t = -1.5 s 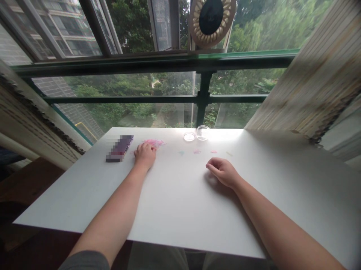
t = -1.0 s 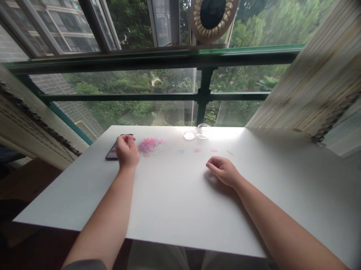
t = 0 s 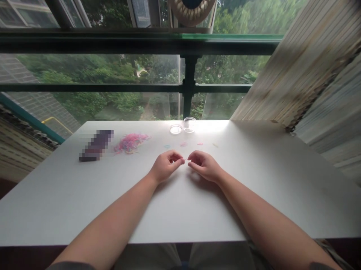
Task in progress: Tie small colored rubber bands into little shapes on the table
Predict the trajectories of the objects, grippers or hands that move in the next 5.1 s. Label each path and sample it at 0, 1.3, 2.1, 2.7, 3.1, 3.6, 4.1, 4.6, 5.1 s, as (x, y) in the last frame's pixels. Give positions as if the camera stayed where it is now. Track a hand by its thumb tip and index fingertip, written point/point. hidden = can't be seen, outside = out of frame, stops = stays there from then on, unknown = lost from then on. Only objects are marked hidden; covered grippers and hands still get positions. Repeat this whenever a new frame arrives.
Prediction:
pink rubber band: (186, 160) (186, 162) (185, 162) (186, 162) (186, 163) (185, 163) (186, 163) (186, 162) (199, 149)
left hand: (184, 161)/(183, 161) (184, 163)/(185, 162) (183, 163)/(183, 161) (184, 164)/(184, 162) (184, 164)/(183, 164) (184, 164)/(184, 163) (184, 163)/(184, 165) (183, 162)/(183, 164) (164, 154)/(163, 153)
right hand: (190, 165)/(189, 162) (190, 163)/(191, 165) (189, 166)/(190, 167) (190, 165)/(191, 167) (190, 165)/(190, 167) (190, 165)/(190, 167) (190, 164)/(191, 166) (190, 164)/(191, 166) (201, 150)/(200, 152)

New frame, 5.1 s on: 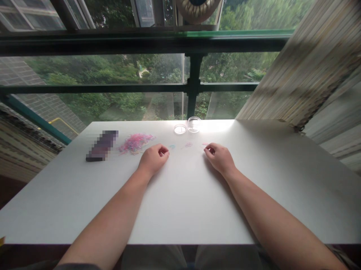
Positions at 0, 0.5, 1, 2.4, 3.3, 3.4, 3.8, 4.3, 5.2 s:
yellow rubber band: hidden hidden hidden hidden hidden hidden hidden (172, 148) (191, 160)
left hand: (169, 154)/(168, 153) (167, 154)/(166, 151) (168, 154)/(166, 152) (142, 152)/(143, 150) (138, 151)/(139, 151) (138, 152)/(139, 152) (141, 155)/(141, 154) (171, 148)/(170, 149) (192, 158)/(192, 160)
right hand: (206, 150)/(205, 152) (210, 146)/(209, 148) (211, 146)/(211, 149) (198, 165)/(205, 169) (197, 165)/(203, 169) (197, 165)/(203, 168) (197, 165)/(202, 169) (196, 167)/(198, 169) (191, 165)/(194, 167)

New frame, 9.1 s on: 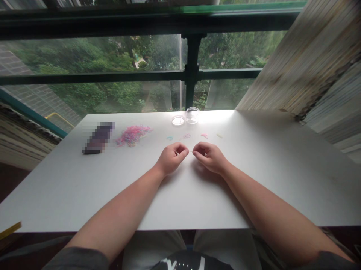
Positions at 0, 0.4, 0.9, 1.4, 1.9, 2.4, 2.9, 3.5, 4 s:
yellow rubber band: (191, 152) (190, 152) (191, 153) (191, 153) (191, 153) (192, 152) (191, 152) (220, 134) (217, 135)
left hand: (189, 152)/(188, 154) (188, 151)/(187, 154) (188, 151)/(188, 154) (190, 153)/(189, 156) (190, 155)/(190, 157) (191, 153)/(191, 153) (191, 153)/(191, 153) (189, 153)/(187, 155) (180, 147)/(180, 148)
right hand: (195, 154)/(195, 155) (195, 154)/(195, 155) (196, 156)/(195, 157) (194, 155)/(194, 155) (193, 156)/(193, 157) (195, 154)/(194, 155) (194, 155)/(192, 156) (221, 134)/(218, 134) (219, 135)/(217, 134)

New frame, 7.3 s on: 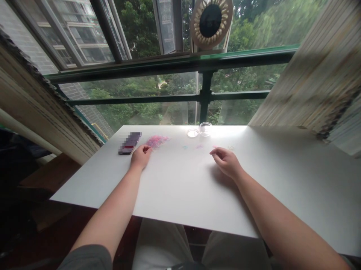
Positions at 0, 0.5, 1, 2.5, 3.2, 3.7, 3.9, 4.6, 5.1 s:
purple rubber band: (152, 149) (158, 148) (188, 158) hidden (143, 154) stops
green rubber band: hidden hidden hidden (150, 147) (200, 156) (196, 155) (197, 156) (198, 160) (197, 160)
left hand: (151, 150)/(150, 149) (158, 149)/(158, 148) (187, 158)/(186, 158) (150, 147)/(149, 147) (199, 160)/(199, 157) (193, 157)/(193, 157) (193, 158)/(194, 158) (198, 162)/(198, 163) (197, 161)/(197, 162)
right hand: (214, 156)/(210, 156) (205, 158)/(203, 158) (189, 159)/(188, 161) (195, 160)/(193, 162) (200, 157)/(197, 159) (203, 158)/(198, 157) (202, 160)/(199, 157) (200, 160)/(199, 162) (198, 162)/(199, 165)

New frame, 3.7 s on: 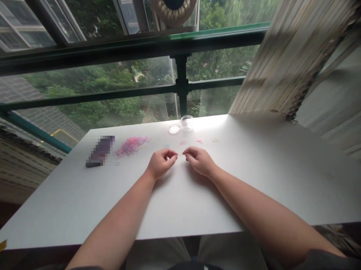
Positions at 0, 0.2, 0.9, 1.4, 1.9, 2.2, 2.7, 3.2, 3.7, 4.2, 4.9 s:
green rubber band: (180, 154) (181, 156) (182, 159) (181, 159) (182, 159) (181, 161) (174, 156) (167, 150) (166, 147) stops
left hand: (177, 157)/(177, 156) (177, 158)/(178, 157) (182, 162)/(183, 162) (181, 160)/(182, 162) (182, 161)/(182, 160) (181, 162)/(181, 164) (174, 156)/(173, 158) (165, 150)/(165, 151) (136, 148)/(136, 145) (182, 161)/(182, 162) (179, 161)/(179, 163)
right hand: (187, 156)/(183, 156) (186, 158)/(184, 156) (184, 159)/(184, 161) (183, 162)/(184, 164) (184, 160)/(184, 163) (183, 163)/(183, 164) (186, 160)/(184, 162) (188, 158)/(187, 160) (188, 158)/(186, 160) (186, 161)/(185, 163) (185, 162)/(184, 160)

